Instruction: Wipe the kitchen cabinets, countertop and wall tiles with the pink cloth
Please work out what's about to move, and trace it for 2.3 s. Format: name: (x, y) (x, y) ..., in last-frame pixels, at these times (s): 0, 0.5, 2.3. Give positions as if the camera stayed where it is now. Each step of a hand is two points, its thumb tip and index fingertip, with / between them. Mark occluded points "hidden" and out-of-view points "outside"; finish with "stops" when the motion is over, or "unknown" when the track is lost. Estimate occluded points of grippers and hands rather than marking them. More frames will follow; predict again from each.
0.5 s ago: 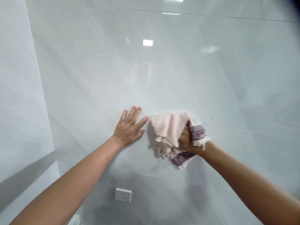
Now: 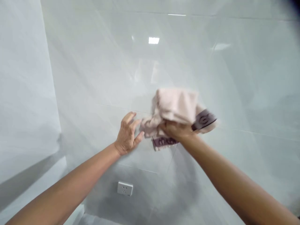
pink cloth with purple band: hidden (163, 161) (181, 186)
left hand: (143, 134)/(142, 121) (151, 150)/(155, 142) (190, 187)/(199, 184)

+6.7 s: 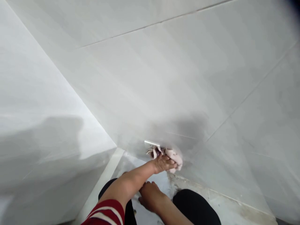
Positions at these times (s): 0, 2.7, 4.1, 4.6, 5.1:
pink cloth with purple band: (168, 157) hidden (118, 84) (115, 84) (91, 55)

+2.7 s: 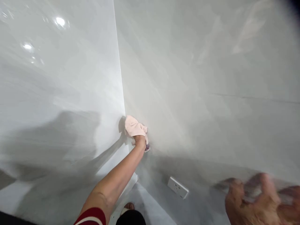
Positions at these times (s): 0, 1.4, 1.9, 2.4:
pink cloth with purple band: hidden (177, 116) (173, 115) (165, 92)

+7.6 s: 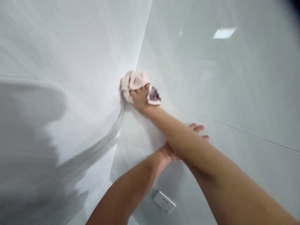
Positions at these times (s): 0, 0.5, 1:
pink cloth with purple band: (138, 87) outside outside
left hand: (199, 151)/(205, 139) (194, 171)/(202, 155) (179, 175)/(171, 158)
right hand: (132, 106)/(128, 98) (262, 143)/(283, 120) (243, 146)/(249, 129)

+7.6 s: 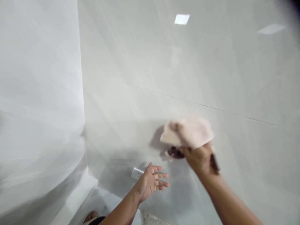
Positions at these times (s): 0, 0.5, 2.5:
pink cloth with purple band: (188, 137) (149, 157) (181, 176)
left hand: (151, 162)/(163, 171) (132, 156)/(143, 159) (176, 167)/(173, 167)
right hand: (179, 137)/(182, 127) (143, 162)/(136, 157) (129, 214)/(125, 201)

